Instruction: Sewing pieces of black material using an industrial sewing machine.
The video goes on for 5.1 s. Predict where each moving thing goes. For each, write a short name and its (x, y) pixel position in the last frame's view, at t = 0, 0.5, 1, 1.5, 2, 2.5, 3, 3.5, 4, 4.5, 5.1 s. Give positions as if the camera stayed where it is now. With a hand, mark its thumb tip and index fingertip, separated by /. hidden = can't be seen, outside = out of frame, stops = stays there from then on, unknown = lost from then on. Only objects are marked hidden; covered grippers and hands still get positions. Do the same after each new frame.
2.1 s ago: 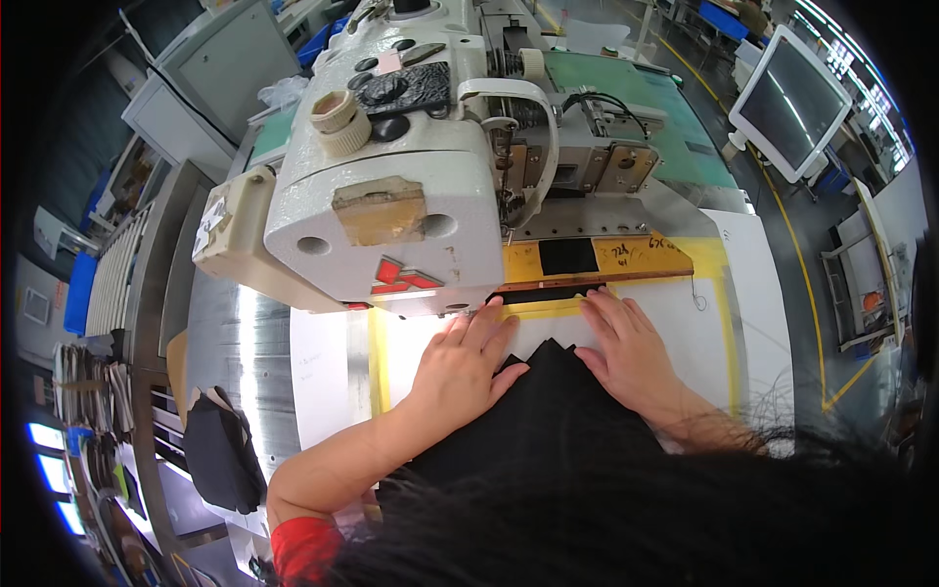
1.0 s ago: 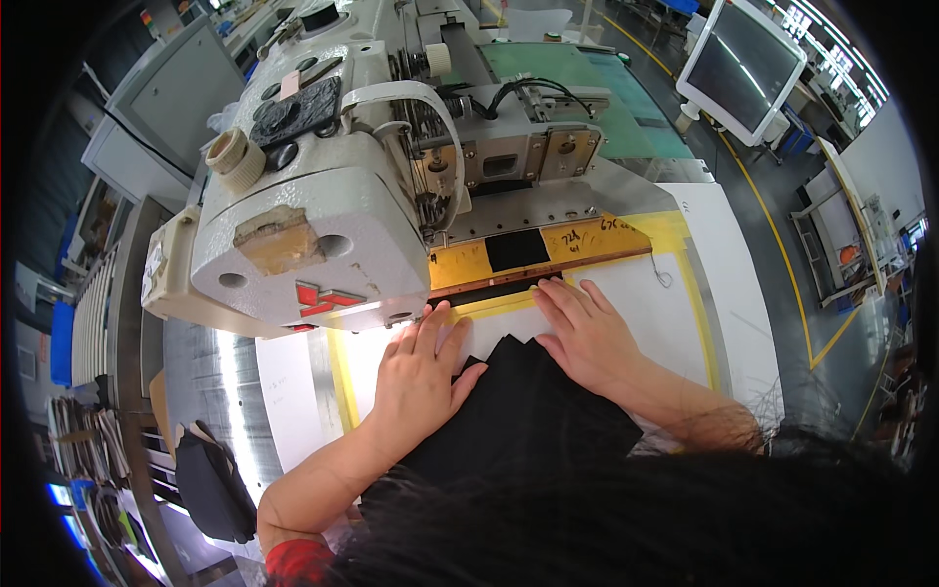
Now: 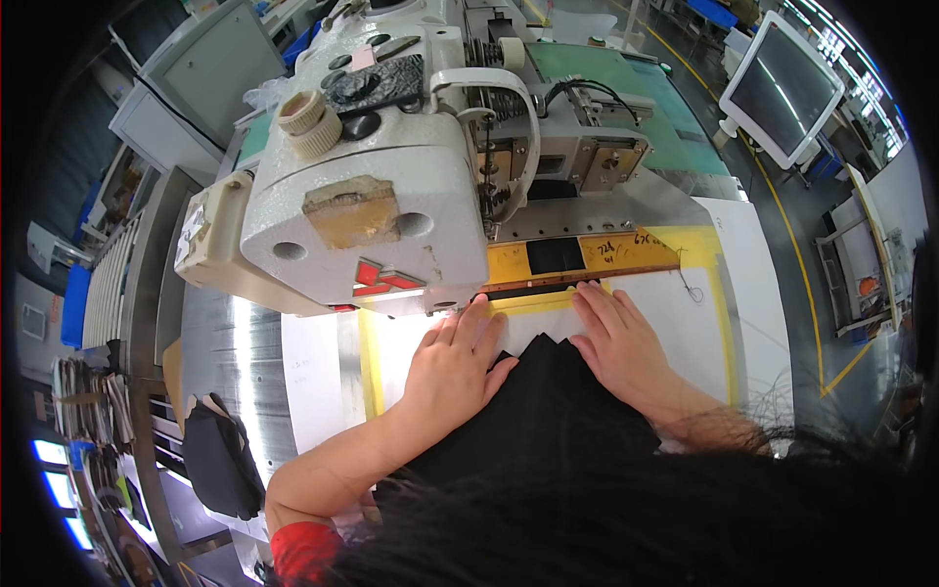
large notched black fabric panel: (543, 406) (557, 420) (558, 426) (557, 393) (532, 381) (533, 380) (529, 385) (536, 380) (529, 390) stops
left hand: (508, 360)/(496, 313) (540, 403)/(535, 359) (552, 408)/(548, 354) (508, 383)/(478, 375) (494, 364)/(485, 319) (500, 368)/(485, 316) (504, 372)/(484, 315) (498, 368)/(479, 309) (496, 369)/(479, 310) (501, 368)/(480, 308) (506, 370)/(485, 309)
right hand: (575, 342)/(578, 295) (576, 404)/(569, 370) (590, 401)/(578, 356) (561, 332)/(560, 324) (507, 297)/(515, 283) (519, 290)/(530, 274) (522, 322)/(519, 288) (544, 343)/(548, 295) (527, 357)/(536, 299) (531, 350)/(530, 300) (542, 346)/(545, 296)

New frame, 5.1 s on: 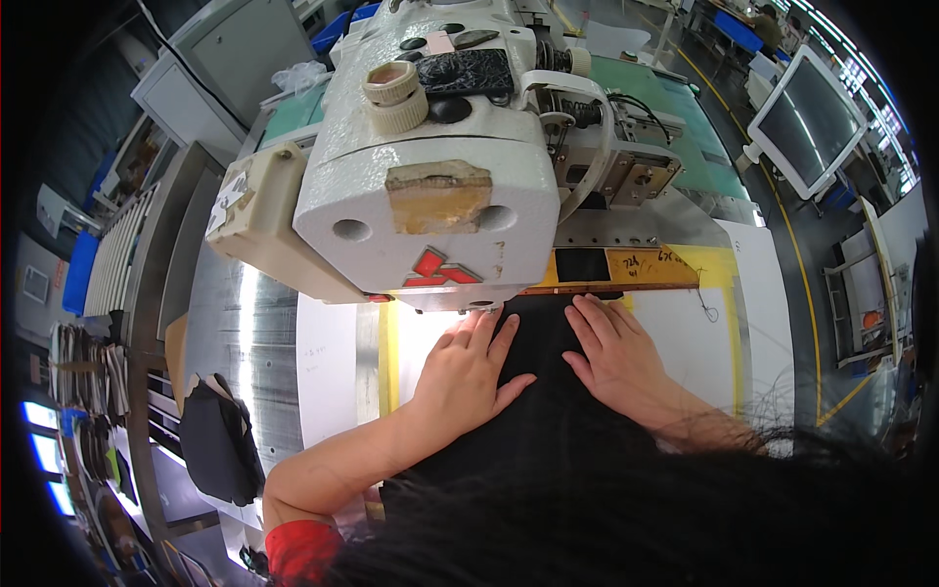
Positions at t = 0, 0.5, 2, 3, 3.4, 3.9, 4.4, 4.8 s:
large notched black fabric panel: (549, 393) (549, 394) (562, 393) (595, 378) (581, 377) (601, 389) stops
left hand: (526, 377)/(511, 315) (527, 378)/(510, 317) (518, 369)/(499, 319) (624, 403)/(633, 339) (622, 466)/(658, 429) (602, 359)/(595, 313) stops
right hand: (563, 356)/(570, 307) (567, 357)/(572, 308) (619, 364)/(606, 324) (628, 303)/(624, 299) (614, 316)/(606, 305) (616, 314)/(612, 295) (613, 331)/(616, 293) (614, 330)/(618, 291)

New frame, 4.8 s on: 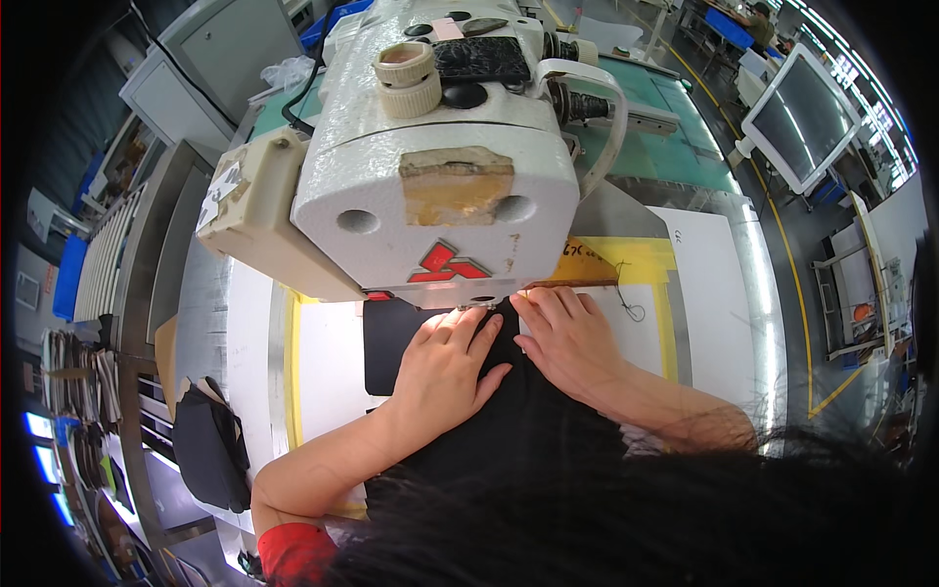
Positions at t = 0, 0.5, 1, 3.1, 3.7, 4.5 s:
large notched black fabric panel: (509, 404) (507, 403) (505, 400) (788, 316) (739, 496) hidden
small black fabric piece: hidden hidden hidden (346, 411) (357, 382) (387, 417)
left hand: (502, 369)/(497, 317) (500, 365)/(495, 317) (494, 363)/(490, 315) (341, 366)/(334, 352) (351, 355)/(346, 340) (409, 351)/(397, 332)
right hand: (521, 338)/(521, 295) (521, 340)/(519, 296) (523, 348)/(519, 304) (863, 313)/(861, 303) (763, 486)/(765, 476) (455, 400)/(433, 390)

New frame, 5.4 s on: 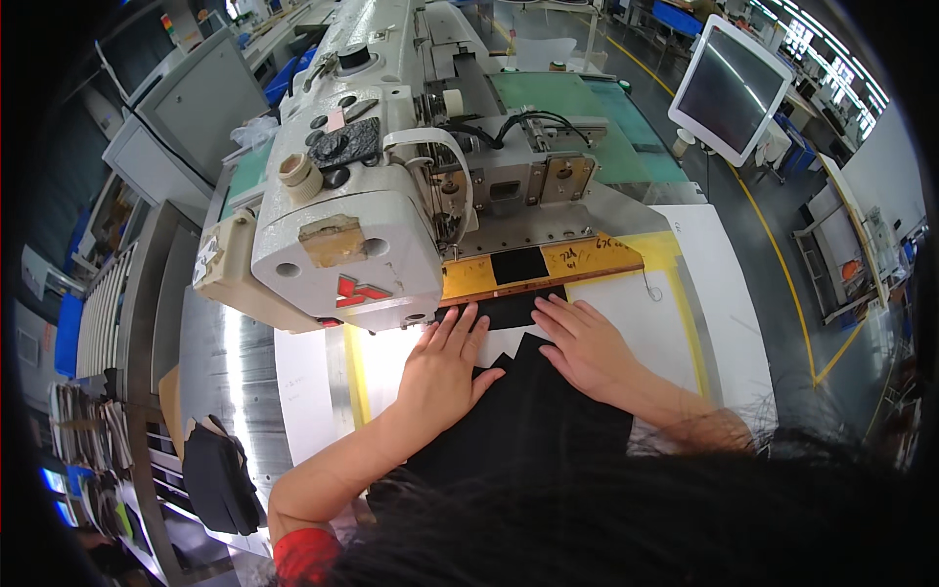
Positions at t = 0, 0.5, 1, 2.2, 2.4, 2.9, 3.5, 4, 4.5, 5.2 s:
large notched black fabric panel: (536, 411) (536, 411) (536, 411) (536, 411) (536, 411) (536, 411) (538, 411) (536, 416) (543, 383) (532, 340)
left hand: (499, 370)/(481, 317) (494, 371)/(478, 313) (494, 371)/(479, 315) (492, 372)/(476, 327) (491, 372)/(474, 326) (494, 376)/(473, 327) (492, 377)/(472, 329) (511, 385)/(498, 374) (498, 362)/(488, 323) (500, 361)/(487, 320)
right hand: (549, 350)/(539, 313) (538, 342)/(534, 295) (542, 347)/(537, 305) (537, 352)/(543, 310) (537, 353)/(543, 311) (538, 353)/(541, 306) (559, 374)/(563, 331) (542, 381)/(541, 358) (560, 328)/(562, 311) (557, 320)/(558, 305)

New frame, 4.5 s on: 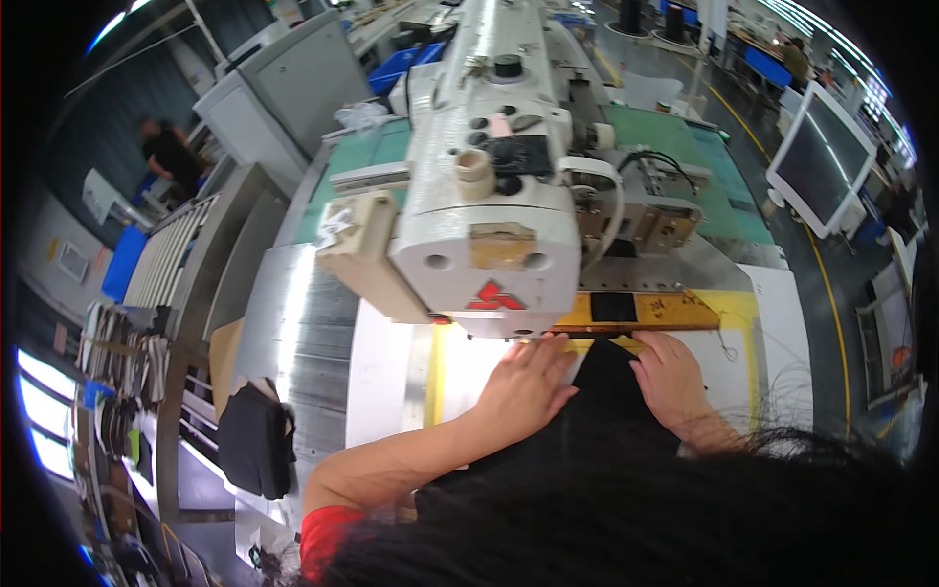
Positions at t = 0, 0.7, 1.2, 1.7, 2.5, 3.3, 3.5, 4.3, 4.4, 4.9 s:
large notched black fabric panel: (605, 418) (597, 383) (596, 384) (598, 420) (586, 426) (581, 427) (581, 425) (570, 430) stops
left hand: (570, 391)/(569, 351) (571, 390)/(567, 348) (569, 388)/(564, 347) (577, 395)/(572, 373) (558, 405)/(550, 361) (556, 404)/(547, 355) stops
right hand: (633, 368)/(639, 352) (631, 360)/(635, 345) (630, 361)/(633, 350) (636, 366)/(642, 357) (566, 344)/(570, 334) (575, 338)/(593, 327) (594, 338)/(612, 321) (571, 385)/(574, 345) (556, 387)/(555, 347) (589, 394)/(595, 352)

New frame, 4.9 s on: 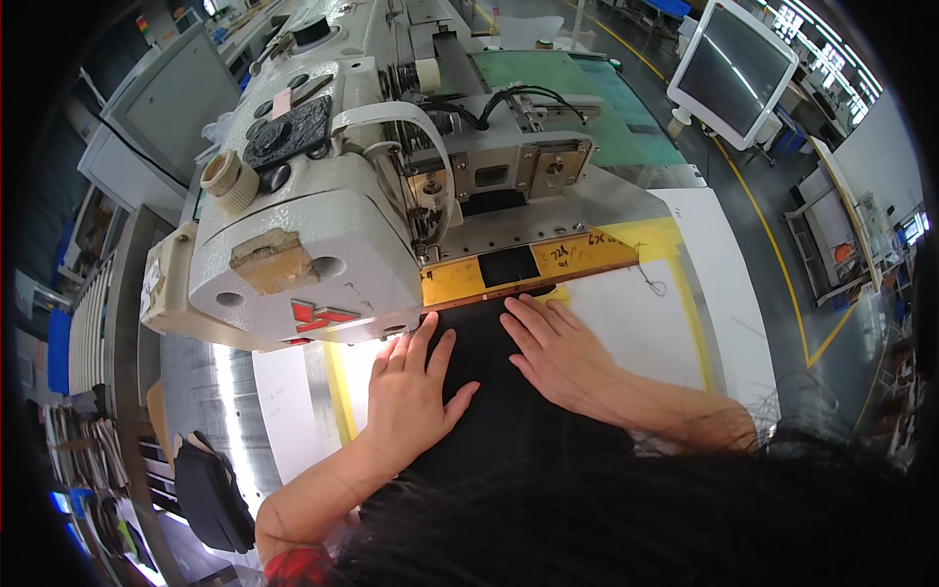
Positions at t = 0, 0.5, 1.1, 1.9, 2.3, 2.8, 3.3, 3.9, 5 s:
large notched black fabric panel: (502, 406) (498, 406) (507, 401) (506, 400) (501, 402) (499, 403) (501, 408) (505, 407) (547, 402)
left hand: (471, 384)/(448, 330) (464, 385)/(446, 331) (479, 388)/(449, 333) (475, 386)/(451, 330) (472, 386)/(450, 331) (470, 386)/(444, 333) (468, 384)/(441, 330) (457, 388)/(428, 336) (529, 349)/(533, 318)

